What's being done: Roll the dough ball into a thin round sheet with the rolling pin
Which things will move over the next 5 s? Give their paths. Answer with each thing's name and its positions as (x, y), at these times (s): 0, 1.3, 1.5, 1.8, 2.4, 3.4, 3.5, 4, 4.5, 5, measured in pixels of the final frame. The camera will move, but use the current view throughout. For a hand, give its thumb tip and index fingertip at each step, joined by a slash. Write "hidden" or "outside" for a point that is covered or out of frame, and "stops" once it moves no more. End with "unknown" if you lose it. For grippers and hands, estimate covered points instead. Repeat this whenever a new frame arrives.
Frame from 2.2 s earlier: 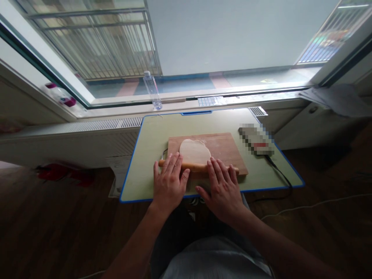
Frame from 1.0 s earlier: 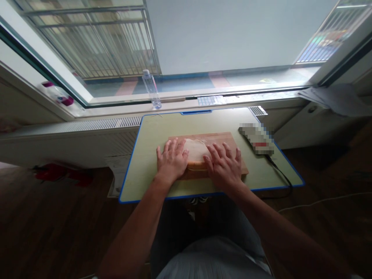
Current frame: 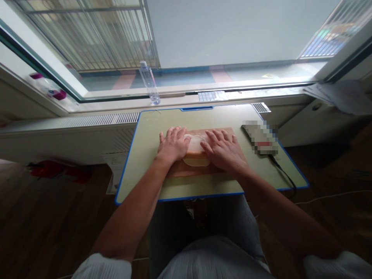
wooden rolling pin: (198, 155) (197, 147) (198, 147) (198, 149) (198, 160) (197, 164) (197, 165) (196, 160) (196, 154) (195, 148)
wooden cutting board: (205, 151) (205, 151) (205, 151) (205, 151) (204, 163) stops
left hand: (189, 135)/(185, 128) (185, 122)/(183, 125) (185, 122)/(183, 126) (187, 128)/(185, 132) (186, 140)/(184, 143) (183, 152)/(183, 145) (182, 153)/(182, 144) (186, 146)/(183, 142) (185, 135)/(182, 141) (184, 130)/(181, 135)
right hand: (204, 142)/(207, 131) (202, 126)/(207, 124) (202, 126)/(207, 125) (201, 132)/(208, 132) (201, 143)/(208, 140) (208, 153)/(209, 146) (208, 153)/(209, 146) (206, 145)/(209, 136) (202, 136)/(207, 130) (201, 130)/(207, 127)

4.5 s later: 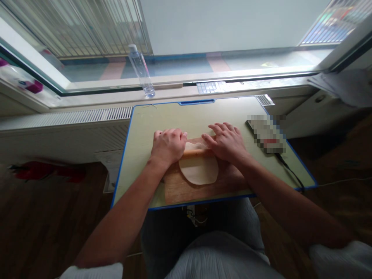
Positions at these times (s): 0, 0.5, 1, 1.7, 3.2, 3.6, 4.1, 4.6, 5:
wooden rolling pin: (198, 153) (197, 147) (199, 161) (203, 174) (199, 156) (198, 150) (196, 146) (197, 145) (198, 150)
left hand: (185, 133)/(182, 140) (184, 127)/(180, 132) (187, 147)/(185, 142) (191, 173)/(187, 156) (188, 139)/(185, 131) (186, 129)/(183, 127) (183, 122)/(179, 124) (184, 123)/(180, 124) (186, 130)/(182, 127)
right hand: (204, 134)/(209, 126) (203, 127)/(209, 123) (210, 148)/(212, 137) (215, 176)/(220, 153) (205, 142)/(210, 130) (203, 133)/(207, 125) (202, 126)/(207, 122) (202, 124)/(207, 120) (204, 135)/(210, 124)

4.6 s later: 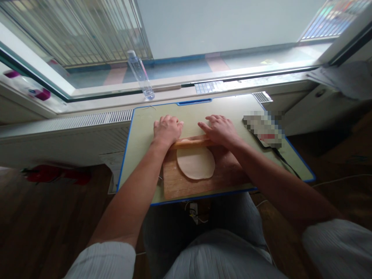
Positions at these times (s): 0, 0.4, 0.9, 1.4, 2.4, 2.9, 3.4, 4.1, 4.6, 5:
wooden rolling pin: (195, 143) (196, 148) (197, 162) (201, 174) (200, 158) (198, 155) (197, 152) (196, 146) (195, 142) (194, 139)
left hand: (182, 122)/(179, 124) (183, 129)/(180, 127) (184, 150)/(180, 140) (186, 172)/(181, 154) (184, 152)/(181, 139) (185, 145)/(181, 135) (186, 138)/(181, 132) (182, 128)/(180, 130) (180, 121)/(178, 128) (178, 115)/(175, 121)
right hand: (199, 123)/(205, 119) (201, 133)/(207, 123) (206, 155)/(210, 142) (208, 184)/(216, 157) (205, 161)/(211, 141) (202, 151)/(209, 136) (200, 144)/(206, 132) (197, 134)/(202, 126) (196, 127)/(200, 125) unknown

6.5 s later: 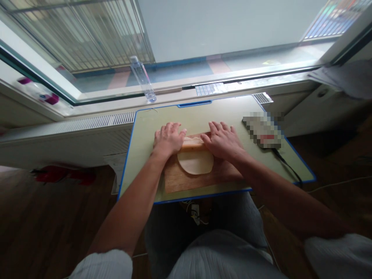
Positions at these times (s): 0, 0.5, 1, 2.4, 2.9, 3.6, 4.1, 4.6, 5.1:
wooden rolling pin: (196, 146) (196, 157) (199, 167) (197, 151) (196, 144) (194, 138) (195, 142) (200, 160) (199, 169)
left hand: (184, 130)/(181, 125) (186, 144)/(180, 135) (187, 161)/(182, 147) (185, 136)/(182, 129) (184, 126)/(182, 124) (182, 116)/(178, 119) (184, 126)/(179, 124) (188, 157)/(184, 145) (177, 173)/(183, 163)
right hand: (202, 134)/(209, 122) (204, 149)/(211, 136) (205, 171)/(214, 147) (202, 142)/(207, 130) (198, 130)/(203, 123) (199, 120)/(206, 113) (203, 128)/(207, 120) (210, 159)/(213, 143) (220, 174)/(215, 163)

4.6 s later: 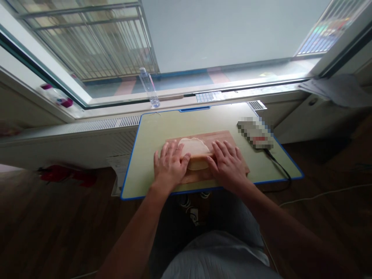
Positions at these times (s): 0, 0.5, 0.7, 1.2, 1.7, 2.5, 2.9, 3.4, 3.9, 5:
wooden rolling pin: (198, 157) (197, 166) (198, 161) (195, 154) (188, 147) (194, 155) (199, 153) (203, 148) (203, 149) (202, 153)
flat round dough sheet: (195, 153) (195, 153) (195, 153) (194, 153) (188, 152) (198, 148) (202, 148) stops
wooden cutting board: (205, 156) (205, 156) (205, 156) (203, 156) (193, 154) (203, 148) stops
left hand: (188, 155)/(184, 144) (177, 169)/(183, 160) (178, 161)/(182, 154) (179, 154)/(179, 139) (171, 152)/(166, 143) (180, 162)/(173, 151) (179, 135)/(176, 128) (191, 133)/(189, 127) (192, 133)/(189, 127) (191, 138)/(189, 130)
right hand: (207, 156)/(210, 143) (216, 170)/(212, 161) (216, 167)/(212, 161) (212, 164)/(213, 160) (206, 150)/(207, 146) (212, 160)/(215, 155) (216, 157)/(219, 152) (210, 139)/(212, 130) unknown

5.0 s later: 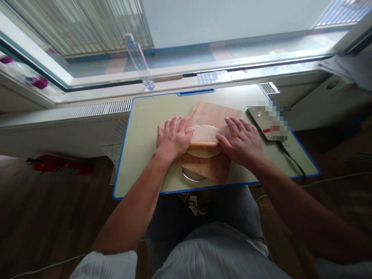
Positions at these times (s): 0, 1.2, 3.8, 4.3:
wooden rolling pin: (204, 146) (205, 154) (204, 138) (203, 136)
left hand: (191, 128)/(189, 118) (189, 143)/(187, 131) (193, 120)/(189, 123) (192, 116)/(188, 116)
right hand: (218, 135)/(223, 117) (218, 149)/(225, 133) unknown

